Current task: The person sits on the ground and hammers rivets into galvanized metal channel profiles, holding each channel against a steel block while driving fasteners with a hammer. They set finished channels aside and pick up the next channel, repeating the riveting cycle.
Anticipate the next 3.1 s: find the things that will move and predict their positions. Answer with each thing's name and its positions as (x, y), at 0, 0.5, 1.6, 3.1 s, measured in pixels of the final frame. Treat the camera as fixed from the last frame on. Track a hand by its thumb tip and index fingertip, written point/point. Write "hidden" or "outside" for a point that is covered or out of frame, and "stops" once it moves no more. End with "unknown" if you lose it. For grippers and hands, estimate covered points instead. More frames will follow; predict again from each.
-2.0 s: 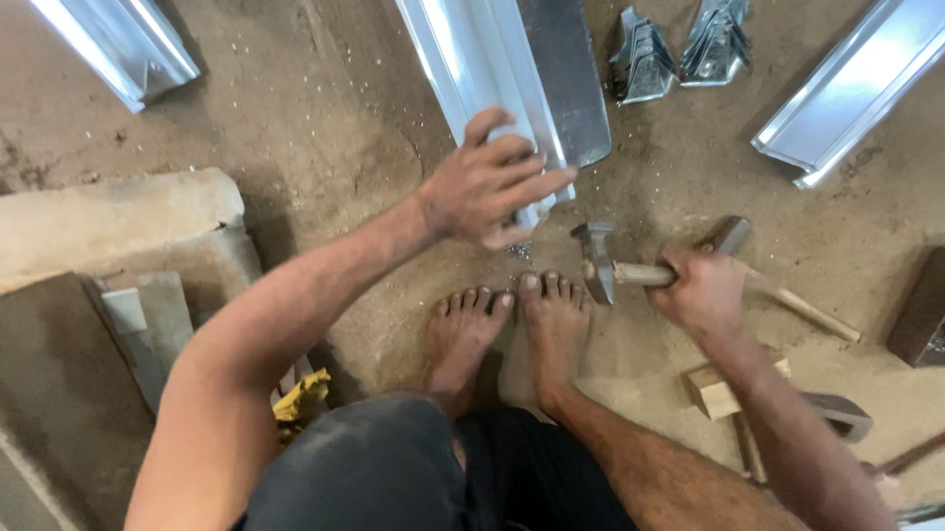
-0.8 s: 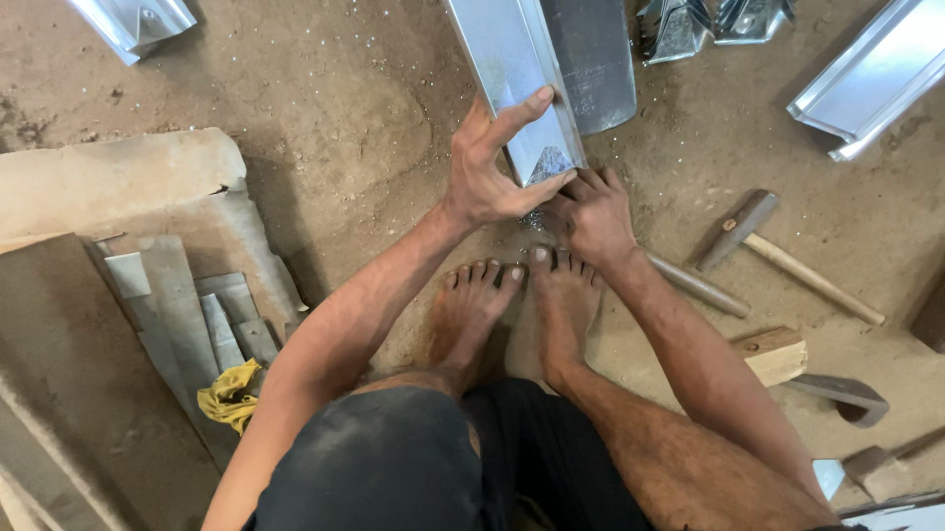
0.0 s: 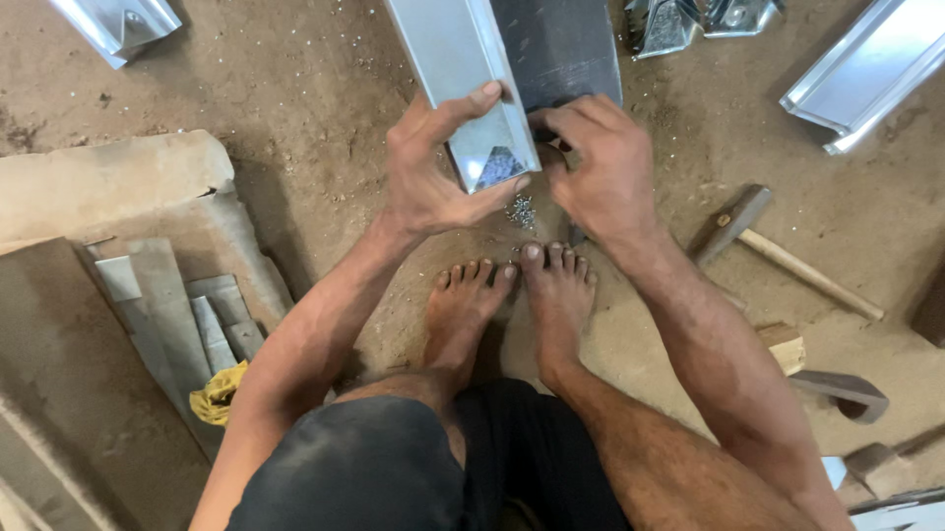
galvanized metal channel: (461, 81) (491, 64) (502, 61) (508, 45)
long-headed hammer with light wooden handle: (791, 265) (757, 259) (687, 310) hidden
left hand: (522, 178)/(502, 91) (539, 162)/(522, 79) (552, 158)/(535, 78) (558, 147)/(540, 68)
right hand: (552, 155)/(544, 121) (747, 272)/(781, 268) (635, 248)/(655, 233) (686, 271)/(694, 255)

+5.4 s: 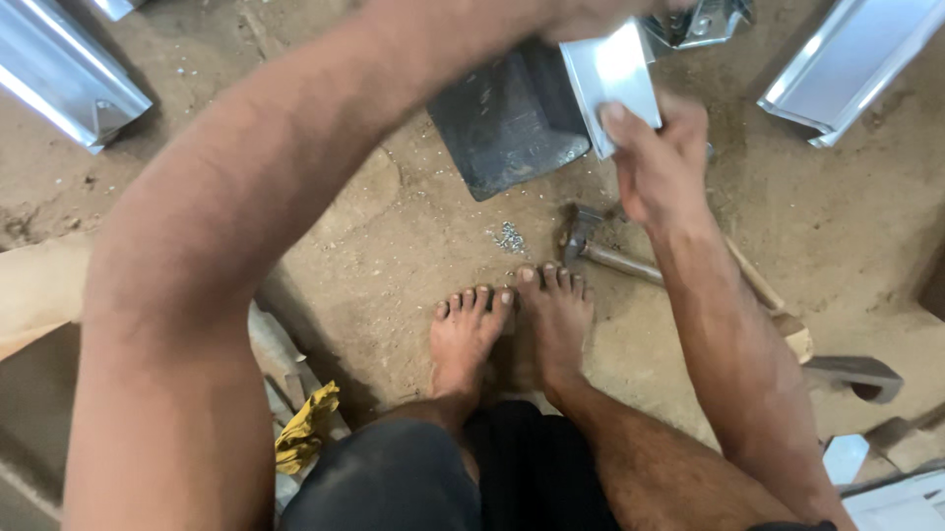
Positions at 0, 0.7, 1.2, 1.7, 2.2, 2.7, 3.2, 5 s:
galvanized metal channel: (610, 74) (542, 83) (574, 103) (562, 97) (558, 86) (559, 88) (550, 69) (482, 55)
small hammer with dark handle: (628, 264) (628, 264) (628, 264) (628, 264) (628, 264) (628, 264) (628, 264) (576, 260)
long-headed hammer with light wooden handle: (747, 273) (747, 273) (707, 234) (700, 287) (682, 270) (717, 328) (770, 231) (741, 264)
left hand: (669, 53)/(599, 26) (542, 178)/(556, 51) (566, 170)/(604, 55) (559, 169)/(584, 65) (552, 165)/(581, 64) (552, 168)/(588, 70) (550, 168)/(578, 72) outside/(546, 3)
right hand: (606, 106)/(598, 88) (540, 131)/(534, 125) (699, 253)/(730, 241) (680, 301)/(690, 291) (676, 299)/(694, 284) (695, 318)/(728, 311) (734, 291)/(730, 276) (586, 200)/(593, 166)

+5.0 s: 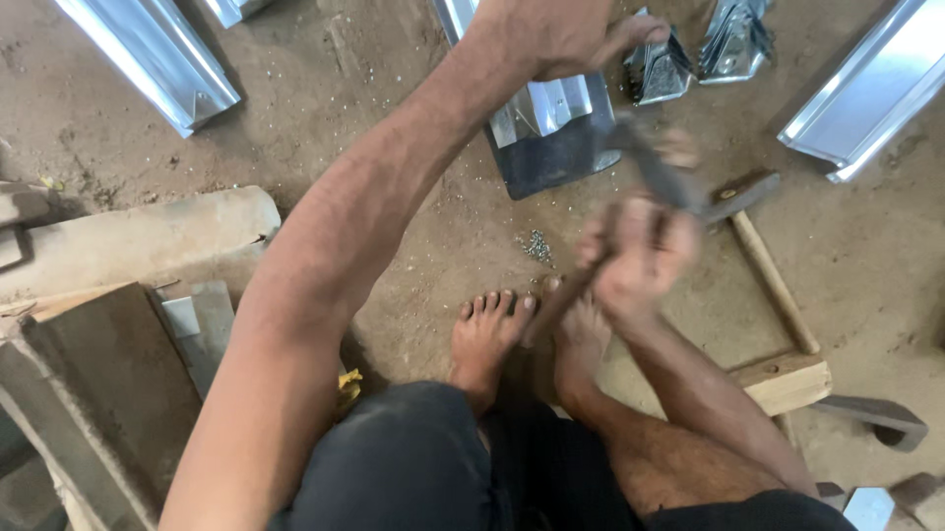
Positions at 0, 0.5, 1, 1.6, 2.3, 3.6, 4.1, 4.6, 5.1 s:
galvanized metal channel: (529, 74) (506, 37) outside outside (221, 56) stops
galvanized metal channel: (871, 89) (871, 89) (871, 89) (871, 89) (475, 10) (540, 95) (534, 107) (527, 95) (527, 85)
small hammer with dark handle: (605, 243) (619, 249) (584, 279) stops
triangular metal corner bracket: hidden hidden hidden hidden hidden (645, 223) (626, 230) (613, 213) hidden
left hand: (675, 31)/(586, 38) outside (182, 25)/outside outside (533, 179)/(546, 106) (519, 183)/(566, 120) (535, 202)/(586, 135) (549, 198)/(563, 147) (592, 257)/(563, 165)
right hand: (613, 207)/(621, 179) (620, 254)/(631, 208) (562, 270)/(572, 256) (562, 263)/(577, 250) (604, 249)/(594, 211) (636, 244)/(665, 205) (606, 218)/(634, 171) (594, 227)/(615, 189) (538, 292)/(645, 173)

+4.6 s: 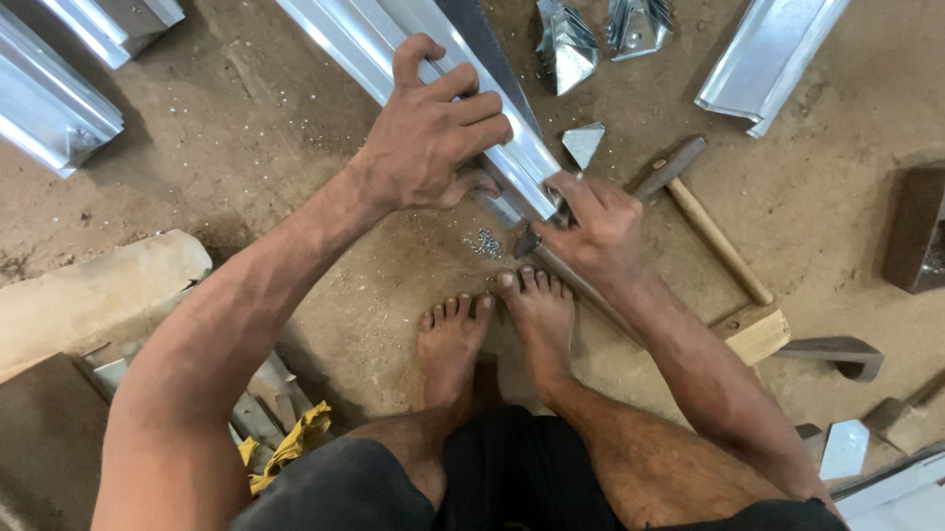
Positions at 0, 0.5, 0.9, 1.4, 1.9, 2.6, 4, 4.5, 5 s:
galvanized metal channel: (436, 96) (415, 91) (417, 72) (430, 96) (436, 117) (459, 126) (424, 143) (428, 138) (462, 121)
small hammer with dark handle: (573, 277) (573, 277) (566, 266) (594, 225) (588, 252) (581, 277) stops
long-headed hammer with light wooden handle: (709, 229) (709, 229) (709, 229) (709, 229) (709, 229) (709, 229) (709, 229) (709, 221) (649, 251)
triangular metal corner bracket: (555, 201) hidden hidden hidden hidden (487, 196) (445, 208) (455, 210) (483, 182)
left hand: (490, 195)/(493, 143) (541, 247)/(495, 160) (477, 175)/(451, 129) (476, 167)/(459, 128) (503, 194)/(475, 171) (502, 200)/(466, 123) (473, 221)/(422, 134) (487, 217)/(440, 132) (503, 197)/(458, 117)
right hand: (540, 216)/(553, 176) (495, 291)/(576, 157) (558, 273)/(582, 260) (597, 187)/(627, 185) (600, 243)/(600, 233) (499, 204)/(505, 192) (507, 196)/(499, 183) (705, 231)/(753, 209) (657, 290)/(663, 273)

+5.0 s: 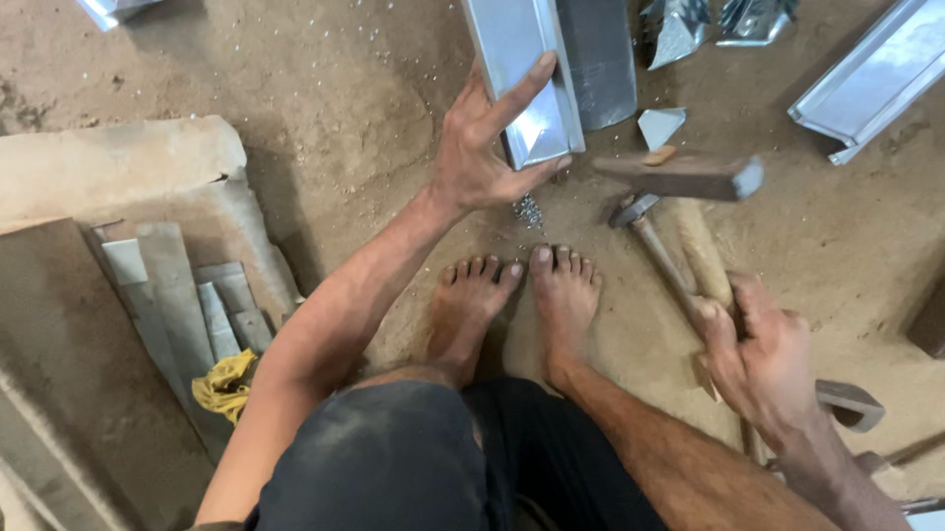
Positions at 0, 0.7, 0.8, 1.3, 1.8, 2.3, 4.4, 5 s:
galvanized metal channel: (524, 77) (531, 77) (528, 73) (528, 73) (534, 51) (535, 62) (639, 50) (578, 68)
long-headed hammer with light wooden handle: (703, 254) (742, 321) (652, 218) (690, 271) (818, 345) (715, 269) (748, 303) (748, 303)
left hand: (559, 164)/(544, 62) (571, 163)/(556, 62) (568, 162)/(552, 65) (568, 158)/(554, 61) (571, 145)/(558, 47) (571, 151)/(568, 48) (721, 32)/(677, 28) (556, 177)/(595, 33)
right hand: (693, 296)/(702, 281) (691, 283)/(696, 266) (676, 283)/(686, 284) (678, 279)/(698, 256) (719, 281)/(743, 267) (698, 295)/(721, 304) (635, 68)/(632, 54) (580, 115)/(572, 110)

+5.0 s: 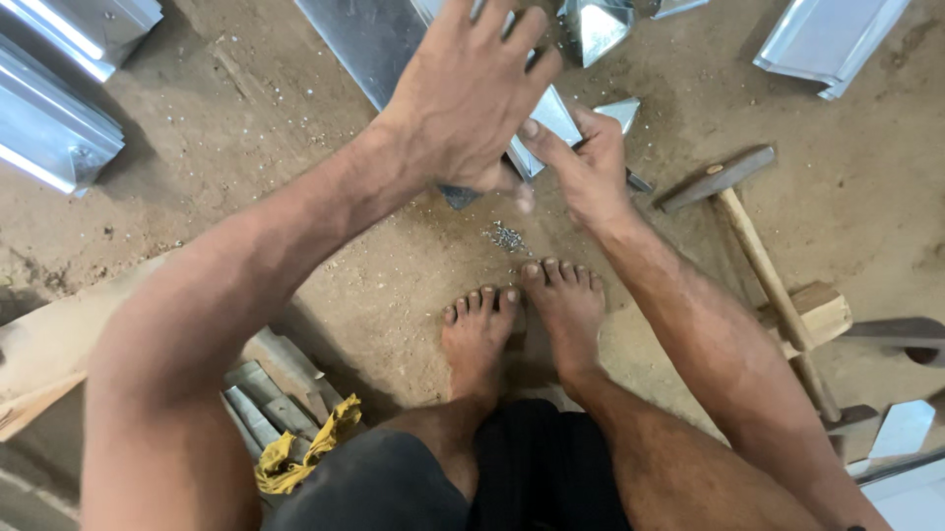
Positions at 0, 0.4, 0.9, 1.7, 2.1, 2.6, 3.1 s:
galvanized metal channel: (514, 86) (580, 89) (533, 101) (539, 98) (534, 89) (535, 73) (537, 77)
long-headed hammer with light wooden handle: (762, 265) (762, 265) (740, 237) (659, 225) (695, 237) (726, 266) (692, 191)
left hand: (524, 198)/(519, 48) (580, 156)/(569, 29) (546, 167)/(545, 55) (543, 161)/(552, 56) (539, 160)/(548, 67) (553, 156)/(553, 52) (542, 157)/(556, 55)
right hand: (531, 130)/(524, 125) (688, 159)/(705, 133) (737, 284)/(757, 268) (680, 280)/(704, 262) (696, 278)/(719, 276) (645, 257)/(656, 245) (656, 229)/(662, 223)

